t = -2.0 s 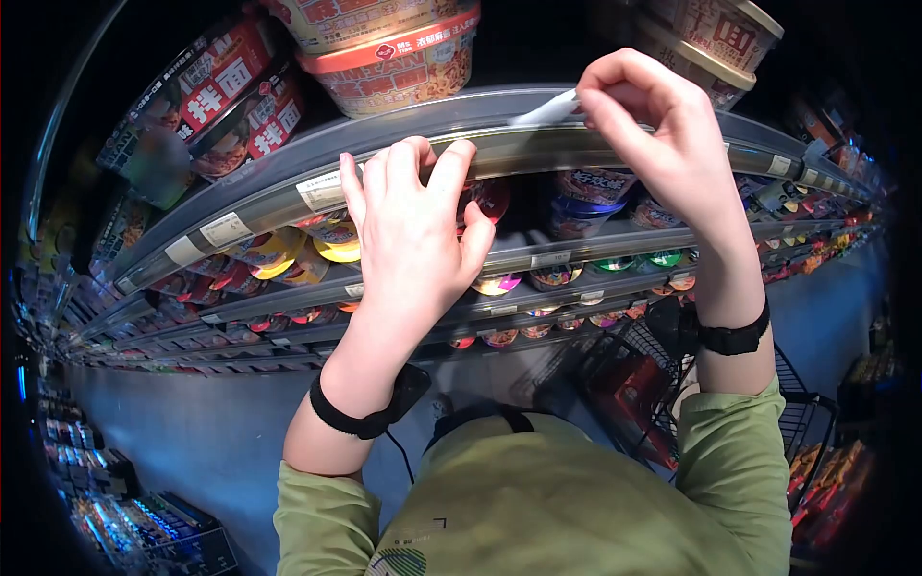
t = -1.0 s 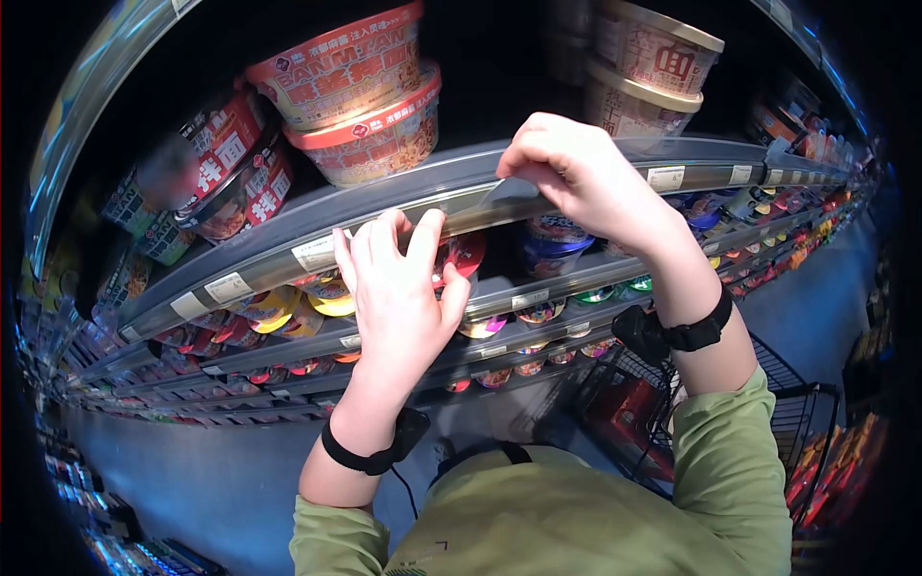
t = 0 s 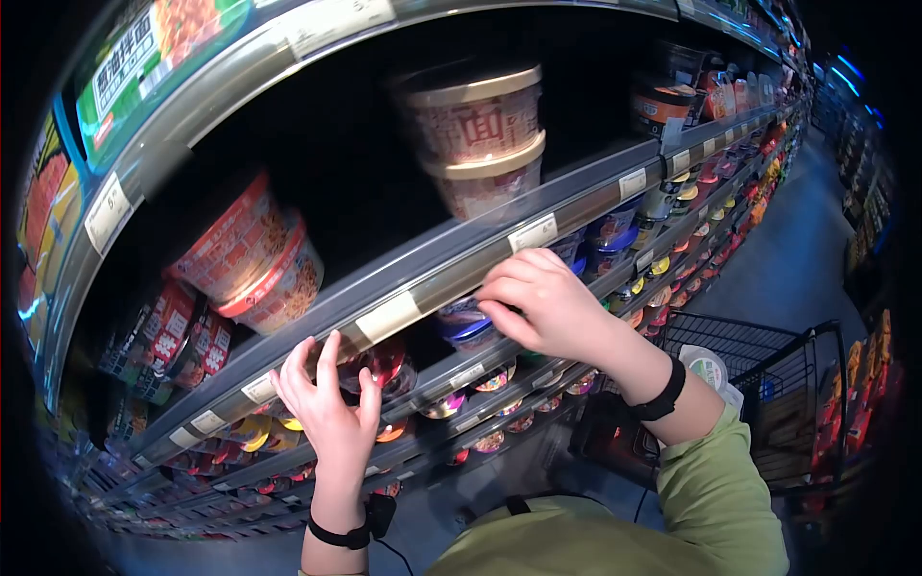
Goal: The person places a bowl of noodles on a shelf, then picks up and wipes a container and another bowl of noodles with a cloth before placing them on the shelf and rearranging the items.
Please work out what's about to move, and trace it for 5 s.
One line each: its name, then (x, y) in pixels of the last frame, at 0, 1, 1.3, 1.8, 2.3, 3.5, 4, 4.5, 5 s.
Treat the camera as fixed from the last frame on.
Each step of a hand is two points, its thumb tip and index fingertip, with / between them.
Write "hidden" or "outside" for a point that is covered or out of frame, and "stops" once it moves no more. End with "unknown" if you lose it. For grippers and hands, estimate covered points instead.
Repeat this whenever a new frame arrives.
clear noodle bowl with green and white label: (705, 370) (705, 370) (705, 370) (705, 370) (712, 379) (751, 325) (739, 326) (738, 323) (759, 352)
white cloth: hidden (719, 408) (719, 408) (707, 421) (777, 377) (766, 330) (755, 324) (763, 320) (765, 321)
left hand: (360, 375)/(334, 335) (619, 399)/(630, 372) (626, 439)/(632, 419) (700, 394)/(682, 376) (695, 369)/(690, 367) (718, 334)/(711, 318) (721, 322)/(712, 318) (741, 346)/(731, 334) (739, 379)/(731, 368)
right hand: (492, 309)/(490, 298) (752, 329)/(744, 325) (754, 430)/(759, 423) (718, 417)/(718, 409) (779, 378)/(771, 373) (768, 332)/(740, 324) (758, 352)/(764, 307) (763, 349)/(763, 298) (770, 332)/(749, 325)

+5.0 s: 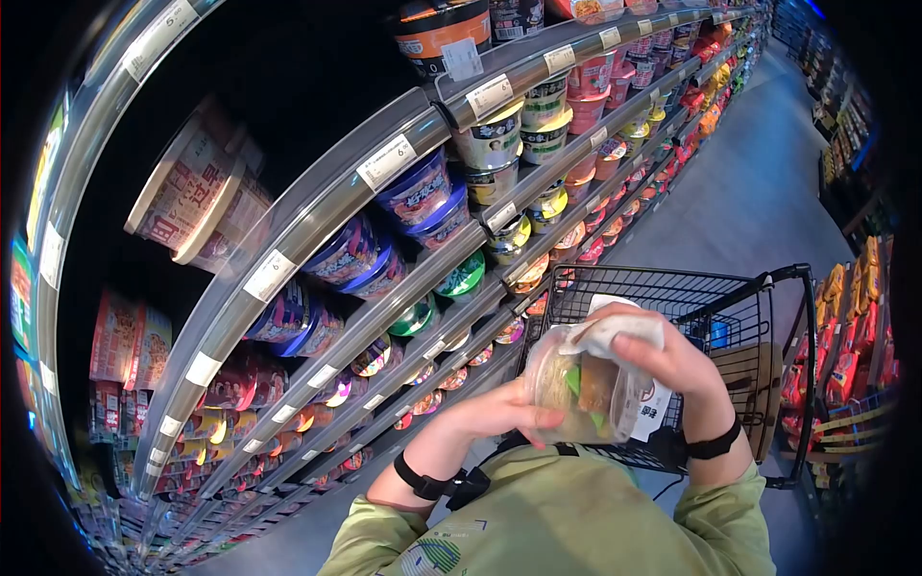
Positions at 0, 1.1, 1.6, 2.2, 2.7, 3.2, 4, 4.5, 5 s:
clear noodle bowl with green and white label: (588, 386) (522, 296) (600, 356) (592, 302) (572, 350) (539, 317) (537, 326) (521, 327) (522, 317)
white cloth: (612, 331) (655, 308) (643, 307) (587, 364) (623, 296) (660, 380) (642, 415) stops
left hand: (559, 415)/(577, 379) (544, 352)/(541, 330) (544, 389)/(556, 341) (469, 305)/(558, 302) (502, 316)/(549, 312) (482, 310)/(533, 299) (490, 368)/(471, 298) (480, 371)/(465, 302) (423, 320)/(479, 312)
right hand: (613, 356)/(587, 334) (678, 311)/(644, 295) (652, 322)/(614, 311) (591, 413)/(603, 343) (619, 335)/(626, 271) (636, 373)/(647, 329) (582, 324)/(558, 253) (570, 320)/(543, 260) (567, 330)/(557, 279)

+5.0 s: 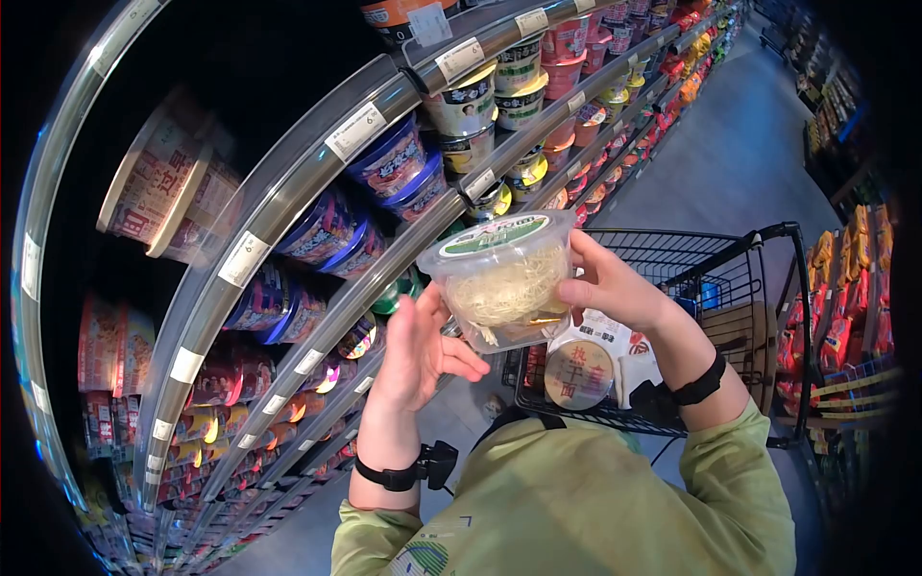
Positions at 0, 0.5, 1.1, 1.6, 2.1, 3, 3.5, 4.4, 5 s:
clear noodle bowl with green and white label: (504, 278) (504, 268) (494, 290) (437, 229) (294, 42) (304, 70) (315, 64) (290, 64) (301, 69)
left hand: (400, 288)/(460, 277) (462, 321)/(443, 262) (429, 340)/(403, 268) (390, 293)/(342, 225) (254, 85)/(212, 61) (267, 107)/(234, 97) (264, 112)/(246, 96) (251, 99)/(246, 88) (264, 101)/(239, 104)
right hand: (553, 288)/(540, 238) (564, 308)/(542, 217) (590, 306)/(523, 220) (497, 236)/(458, 159) (326, 33)/outside (345, 52)/(346, 14) (352, 38)/(360, 10) (332, 20)/(331, 3) (328, 43)/(326, 13)

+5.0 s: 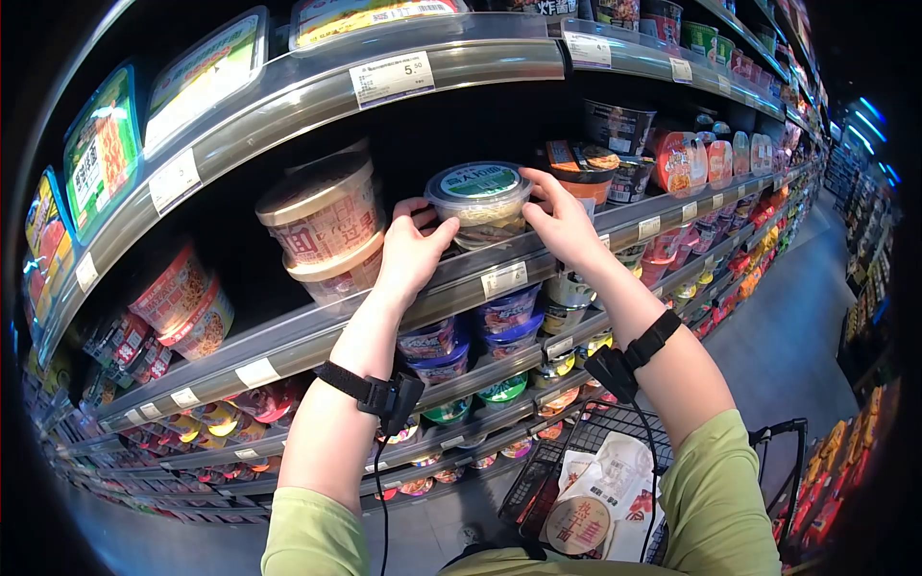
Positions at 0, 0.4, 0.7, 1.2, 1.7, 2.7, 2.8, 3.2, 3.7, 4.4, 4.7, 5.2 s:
black wire shopping cart: (634, 490) (634, 490) (634, 490) (634, 490) (634, 490) (712, 473) (719, 470) (729, 459) (735, 452) (692, 446) stops
left hand: (454, 219)/(424, 201) (454, 224)/(428, 204) (454, 225)/(428, 203) (439, 226)/(428, 221) (459, 237)/(449, 220) (567, 512)/(573, 470) (580, 504)/(587, 463) (608, 462)/(619, 428) (615, 468)/(611, 452) (460, 470)/(457, 447) (420, 442)/(422, 410) (451, 225)/(409, 223)
right hand: (522, 205)/(524, 172) (520, 204)/(523, 174) (518, 218)/(524, 174) (592, 351)/(586, 341) (671, 410)/(662, 403) (793, 508)/(809, 472) (797, 503)/(812, 467) (779, 498)/(790, 471) (698, 516)/(706, 492) (633, 424)/(628, 403) (567, 264)/(568, 254) (525, 176)/(527, 192)

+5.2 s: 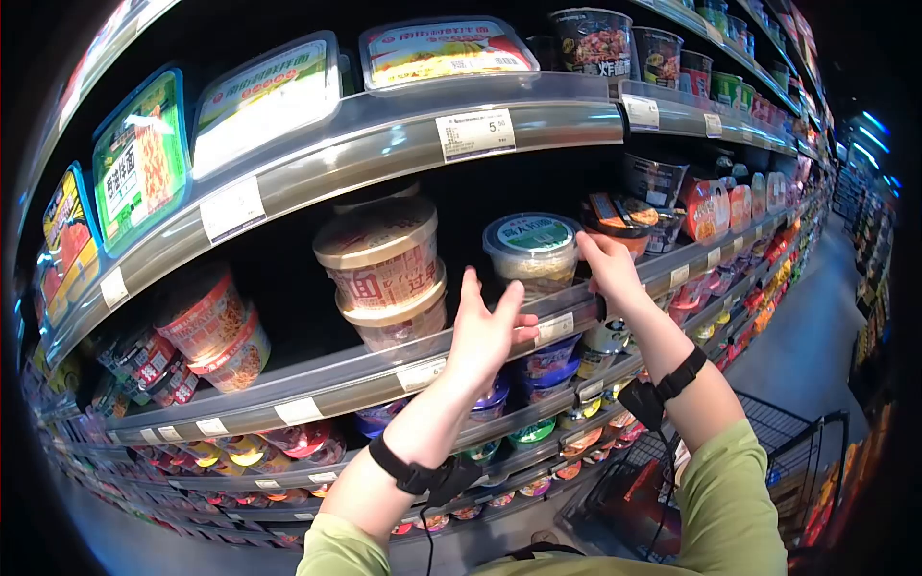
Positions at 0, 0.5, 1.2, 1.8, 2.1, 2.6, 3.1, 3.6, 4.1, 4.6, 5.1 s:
stack of two tan noodle bowls: (385, 278) (385, 278) (385, 278) (387, 278) (352, 289) (304, 302) (303, 288) (304, 285) (307, 280) (305, 284) (310, 277)
stack of two tan noodle bowls: hidden hidden hidden hidden (365, 237) (365, 237) (374, 242) (380, 250) (389, 254) (390, 253) (401, 251)
left hand: (520, 280)/(468, 273) (506, 282)/(484, 260) (518, 304)/(503, 259) (392, 324)/(324, 289) (360, 340)/(302, 312) (310, 335)/(262, 309) (307, 315)/(264, 299) (308, 304)/(268, 288) (311, 290)/(272, 285) (308, 288)/(283, 285) (308, 320)/(259, 297)
right hand: (577, 232)/(575, 245) (570, 265)/(582, 238) (595, 265)/(604, 245) (420, 304)/(438, 251) (383, 318)/(403, 263) (348, 322)/(352, 268) (403, 255)/(401, 254) (407, 259)/(406, 255) (427, 267)/(416, 253) (416, 265)/(411, 250) (442, 281)/(435, 267)

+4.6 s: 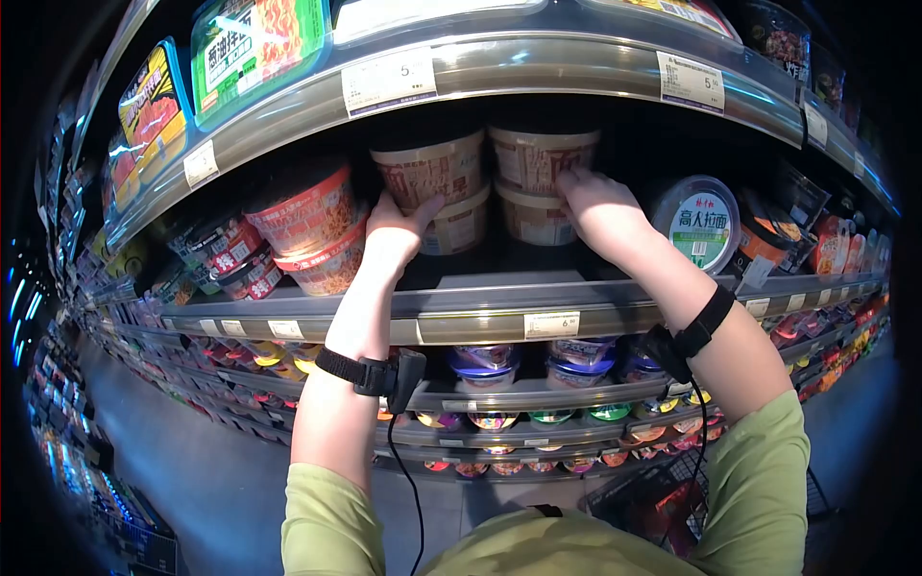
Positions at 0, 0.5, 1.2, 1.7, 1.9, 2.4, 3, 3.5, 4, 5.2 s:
white cloth: hidden hidden hidden (744, 550) (735, 552) (721, 549) (783, 518) (789, 458) (815, 467) hidden
tan noodle bowl with red characters: hidden hidden (724, 516) (724, 516) (724, 516) (725, 518) (779, 499) (788, 475) (783, 465) (784, 475)
left hand: (442, 199)/(408, 191) (437, 234)/(382, 197) (592, 477)/(597, 473) (709, 520)/(711, 512) (733, 509)/(734, 493) (719, 508)/(705, 493) (773, 482)/(763, 477) (769, 469)/(761, 459) (749, 490)/(775, 441) (770, 537)/(770, 467)
right hand: (570, 203)/(568, 187) (605, 228)/(601, 211) (764, 512)/(763, 511) (749, 556)/(752, 555) (736, 552)/(739, 553) (724, 545)/(726, 541) (785, 517)/(783, 504) (773, 498)/(786, 466) (803, 492)/(809, 470) (792, 501)/(782, 464)

